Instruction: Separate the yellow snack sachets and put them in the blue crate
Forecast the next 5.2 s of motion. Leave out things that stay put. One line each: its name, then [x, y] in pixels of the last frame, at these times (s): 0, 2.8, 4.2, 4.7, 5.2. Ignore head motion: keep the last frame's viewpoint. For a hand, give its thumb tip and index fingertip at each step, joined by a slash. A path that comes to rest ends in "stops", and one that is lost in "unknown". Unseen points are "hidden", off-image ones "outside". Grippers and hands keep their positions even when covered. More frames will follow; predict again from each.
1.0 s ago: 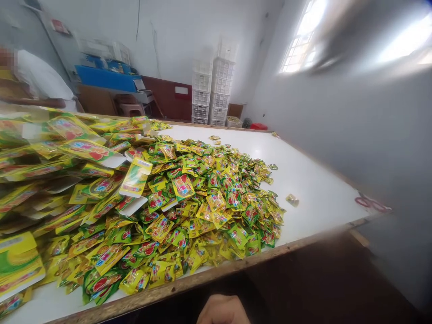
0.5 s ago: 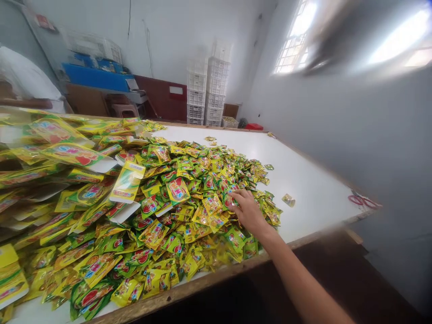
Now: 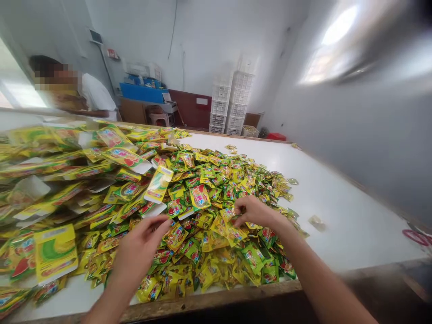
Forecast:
yellow-green snack sachet: hidden hidden [250, 258] [190, 287] [173, 278]
right hand: [236, 224]/[238, 215] outside [251, 261]/[254, 247] [189, 289]/[193, 283] [175, 278]/[180, 271]

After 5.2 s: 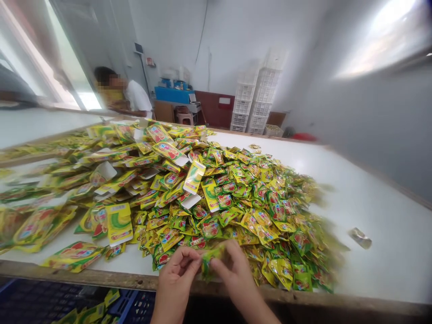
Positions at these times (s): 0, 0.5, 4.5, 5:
yellow-green snack sachet: [212, 259] [233, 265] hidden hidden
left hand: [204, 256]/[200, 259] [183, 201]/[197, 194] unknown
right hand: [213, 260]/[217, 255] [230, 263]/[232, 260] [210, 229]/[217, 223] [207, 233]/[208, 228]

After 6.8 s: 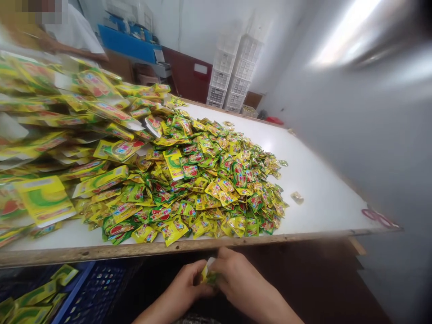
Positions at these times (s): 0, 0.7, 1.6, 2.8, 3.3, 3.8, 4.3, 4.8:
yellow watermelon-print carton: [207, 274] [198, 275] [196, 283] [185, 285] [147, 294] hidden hidden hidden
yellow-green snack sachet: hidden hidden hidden hidden hidden [171, 235] [165, 224] [172, 229]
left hand: [216, 292]/[218, 277] [212, 289]/[217, 271] [201, 290]/[211, 266] unknown
right hand: [222, 277]/[212, 278] [197, 302]/[202, 287] [198, 286]/[204, 286] [188, 276]/[191, 270] [194, 231]/[183, 219] [171, 236]/[167, 229] [173, 228]/[174, 221] [169, 234]/[172, 228]

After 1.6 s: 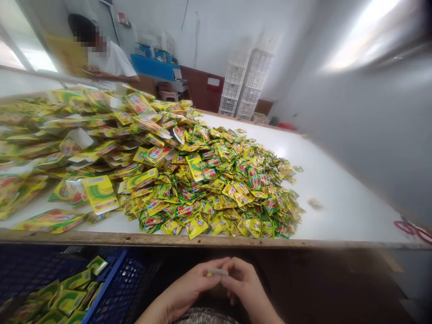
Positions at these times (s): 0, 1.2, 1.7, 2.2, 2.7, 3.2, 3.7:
yellow watermelon-print carton: [216, 273] [208, 271] [175, 276] hidden hidden hidden hidden
yellow-green snack sachet: hidden hidden hidden [194, 228] [188, 219] [195, 222] [204, 224]
yellow carton with barcode: [140, 180] [140, 180] [140, 180] [140, 180] [140, 180] [140, 180] [128, 177]
right hand: [219, 274]/[223, 276] [211, 261]/[213, 258] [214, 225]/[205, 213] [195, 228]/[191, 222] [194, 223]/[195, 216] [193, 226]/[195, 222] [202, 225]/[205, 221]

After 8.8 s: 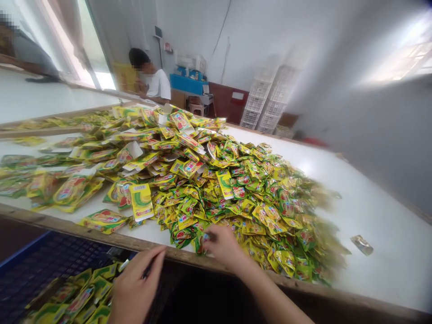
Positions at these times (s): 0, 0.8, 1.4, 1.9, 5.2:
yellow carton with green arc: [142, 202] [141, 203] [226, 271] [243, 308] hidden
yellow-green snack sachet: [202, 239] [216, 252] [228, 232] [247, 283] hidden
left hand: [162, 256]/[163, 248] [120, 210]/[137, 194] [231, 261]/[231, 244] [249, 305]/[246, 294] unknown
right hand: [209, 241]/[204, 237] [230, 266]/[213, 257] [232, 239]/[232, 235] [243, 295]/[245, 294] [226, 222]/[218, 218]

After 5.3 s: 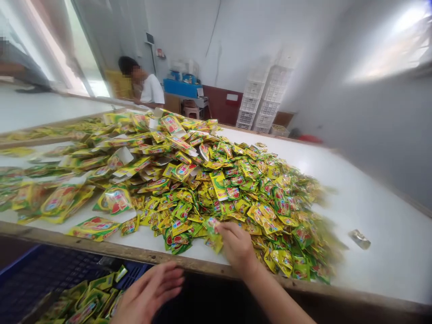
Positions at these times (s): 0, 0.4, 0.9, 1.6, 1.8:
yellow-green snack sachet: [215, 233] [223, 246] [224, 253] [233, 254] [242, 232]
yellow watermelon-print carton: [113, 201] [113, 201] [113, 201] [118, 203] [150, 212]
left hand: [173, 258]/[185, 254] [219, 256]/[213, 237] [217, 257]/[220, 248] [116, 205]/[126, 193] [155, 221]/[153, 205]
right hand: [224, 235]/[214, 229] [237, 257]/[234, 246] [219, 260]/[218, 250] [233, 254]/[232, 254] [236, 236]/[235, 236]

